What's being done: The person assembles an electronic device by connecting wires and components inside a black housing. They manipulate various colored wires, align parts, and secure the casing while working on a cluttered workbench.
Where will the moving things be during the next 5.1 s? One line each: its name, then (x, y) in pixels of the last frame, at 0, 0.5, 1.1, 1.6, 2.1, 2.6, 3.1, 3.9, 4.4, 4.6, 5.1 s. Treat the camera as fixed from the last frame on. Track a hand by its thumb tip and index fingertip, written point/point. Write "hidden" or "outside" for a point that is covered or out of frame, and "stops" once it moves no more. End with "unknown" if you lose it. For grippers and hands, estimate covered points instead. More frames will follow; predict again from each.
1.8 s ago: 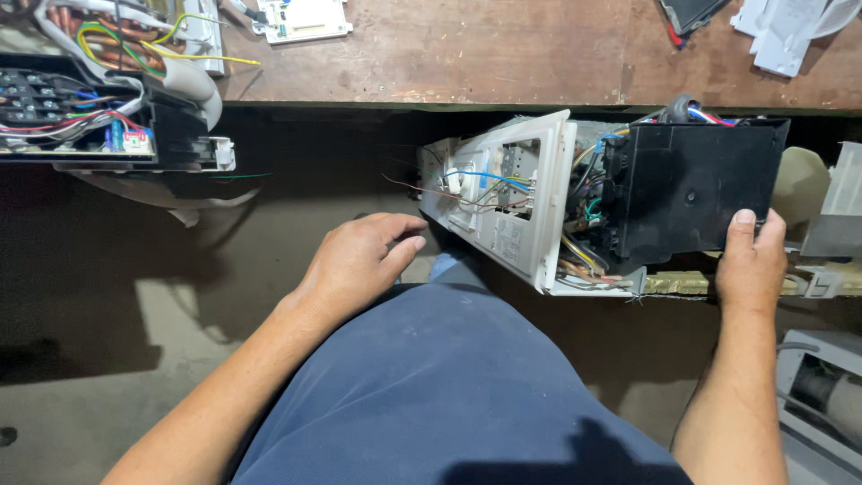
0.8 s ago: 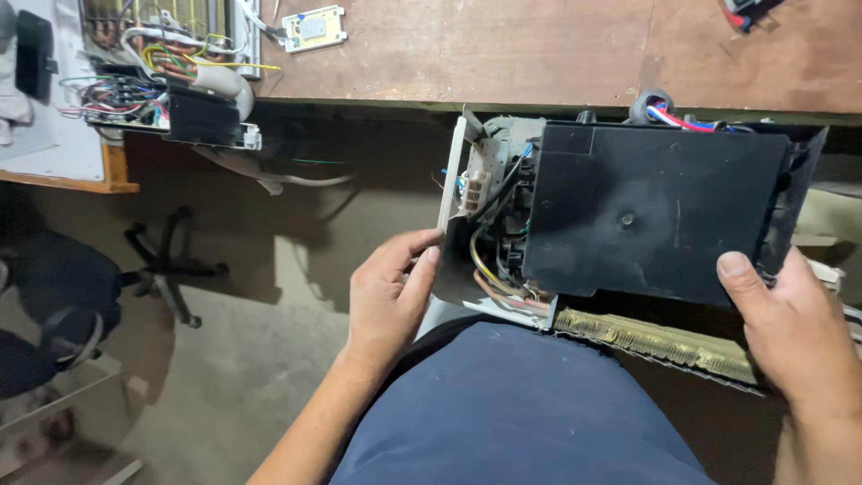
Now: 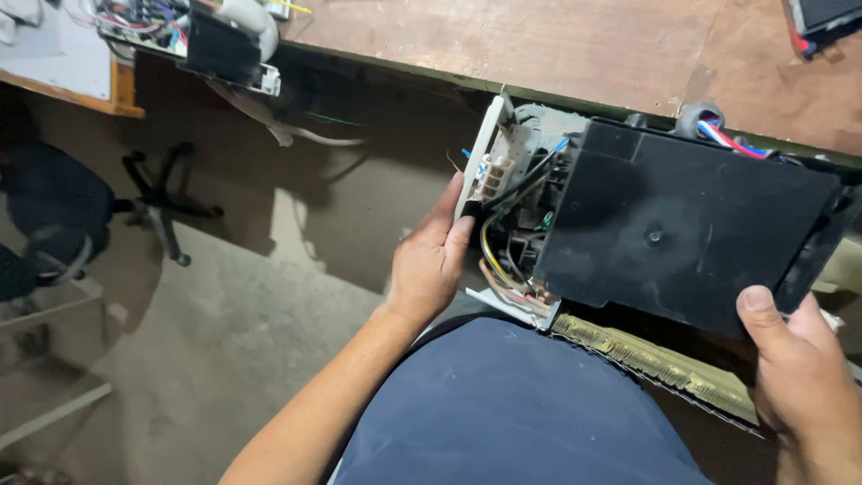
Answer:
black plastic control box: (673, 229) (715, 223) (752, 226) (744, 235) (717, 221) (700, 213) (710, 204) (724, 194) (662, 189) (658, 191) (733, 229)
left hand: (468, 228)/(460, 184) (470, 231)/(470, 184) (469, 252)/(477, 186) (467, 255)/(475, 189) (480, 269)/(506, 249) (528, 260)/(512, 268) (551, 245)/(544, 255) (553, 238)/(558, 207) (473, 239)/(482, 238) (468, 239)/(485, 224) (503, 260)/(538, 244)
right hand: (758, 297)/(758, 273) (782, 292)/(767, 262) (797, 304)/(775, 275) (794, 300)/(777, 275) (775, 297)/(758, 268) (767, 291)/(750, 260) (770, 283)/(764, 238) (787, 276)/(770, 250) (701, 273)/(713, 228) (701, 274)/(713, 227) (793, 314)/(788, 267)

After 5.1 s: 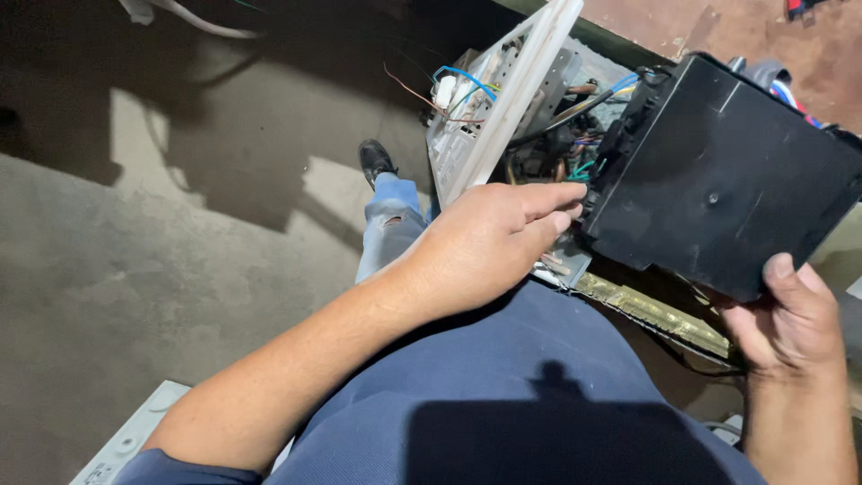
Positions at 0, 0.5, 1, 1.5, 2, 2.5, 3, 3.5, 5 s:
black plastic control box: (719, 186) (712, 190) (741, 190) (696, 186) (676, 176) (683, 179) (696, 182) (700, 179) (712, 183)
left hand: (567, 221)/(586, 199) (549, 262)/(584, 220) (566, 253)/(604, 216) (638, 224)/(605, 109) (614, 226)/(605, 171) (622, 214)/(616, 150) (634, 214)/(626, 143) (619, 208)/(615, 148) (520, 247)/(510, 253)
right hand: (776, 268)/(748, 222) (743, 272)/(734, 221) (754, 279)/(746, 219) (715, 265)/(709, 217) (830, 301)/(846, 253) (822, 244)/(796, 250) outside outside (771, 227)/(763, 200)

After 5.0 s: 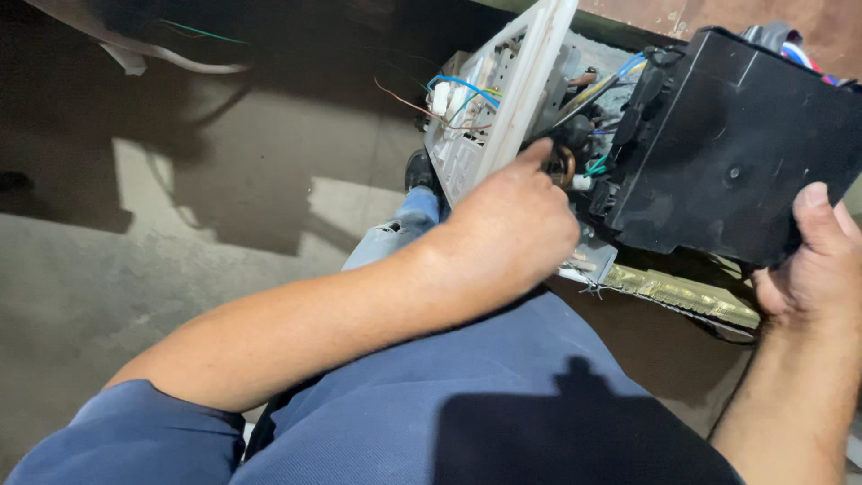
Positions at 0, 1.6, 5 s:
black plastic control box: (738, 155) (755, 94) (738, 108)
left hand: (550, 248)/(539, 255) (646, 71)/(628, 128) (568, 156)/(583, 139)
right hand: (809, 194)/(794, 165) outside/(804, 122) (839, 142)/(795, 123)

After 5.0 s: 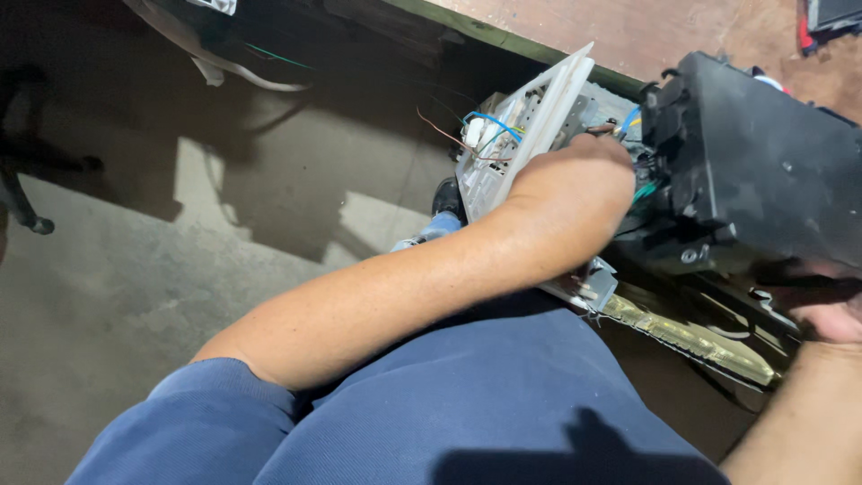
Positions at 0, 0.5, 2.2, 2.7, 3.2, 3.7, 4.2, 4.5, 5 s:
black plastic control box: (761, 175) (754, 183) hidden (768, 186) (711, 176) (691, 182) (676, 199) (684, 211) (674, 210)
left hand: (588, 200)/(604, 187) (547, 205)/(572, 182) (563, 277)/(557, 270) (520, 230)/(540, 201) (540, 169)/(559, 155) (556, 228)/(535, 136) (567, 227)/(559, 145) (569, 230)/(561, 150) (560, 227)/(548, 158)
right hand: (859, 217)/(817, 195) outside/(833, 219) unknown

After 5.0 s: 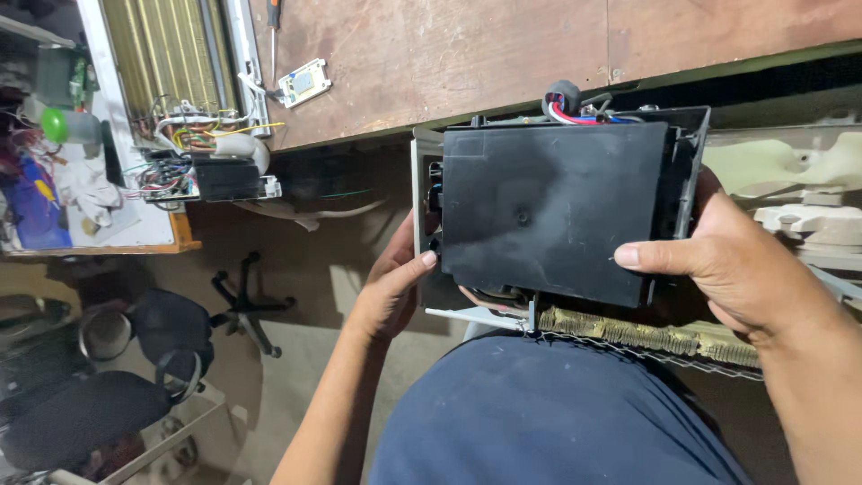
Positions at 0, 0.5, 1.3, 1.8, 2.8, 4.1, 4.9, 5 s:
black plastic control box: (550, 213) (535, 210) (523, 201) (525, 196) (530, 203) (549, 237) (550, 249) (548, 252)
left hand: (437, 267)/(443, 211) (446, 255)/(442, 206) (458, 245)/(427, 191) (469, 231)/(412, 171) (469, 249)/(416, 191) (481, 282)/(429, 229) (456, 275)/(417, 229) (458, 276)/(414, 229)
right hand: (620, 261)/(616, 172) (597, 256)/(600, 186) (601, 270)/(659, 207) (608, 260)/(655, 208) (629, 273)/(629, 237) (639, 262)/(623, 220) (631, 310)/(638, 238) (622, 309)/(626, 237)

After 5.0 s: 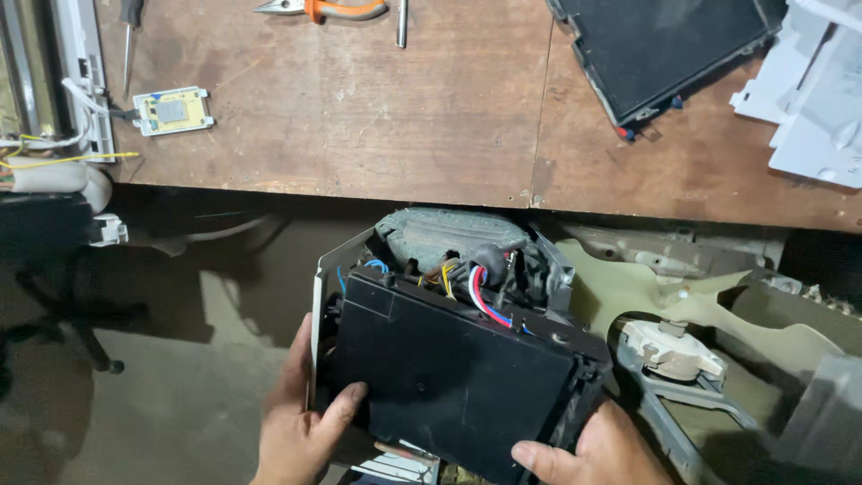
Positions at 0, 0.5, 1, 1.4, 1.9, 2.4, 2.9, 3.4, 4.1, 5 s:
black plastic control box: (455, 375) (445, 371) (460, 354) (467, 350) (424, 376) stops
open air conditioner outdoor unit with white side panel: (322, 330) (322, 330) (322, 330) (322, 330) (322, 330) (322, 330) (304, 340) (328, 337) (334, 337) (343, 368)
left hand: (357, 393)/(310, 325) (361, 395)/(306, 322) (365, 380)/(316, 309) (350, 365)/(327, 298) (272, 311)/(326, 249) (313, 302)/(356, 231) (348, 315)/(373, 254) (330, 316)/(362, 255) (324, 316)/(357, 259) (336, 363)/(361, 296)
right hand: (520, 451)/(528, 360) (514, 430)/(511, 353) (531, 398)/(564, 370) (566, 394)/(608, 375) outside (421, 443)/(448, 481) (387, 447)/(380, 460) (383, 433)/(395, 408) (383, 432)/(403, 417) (385, 471)/(381, 464)

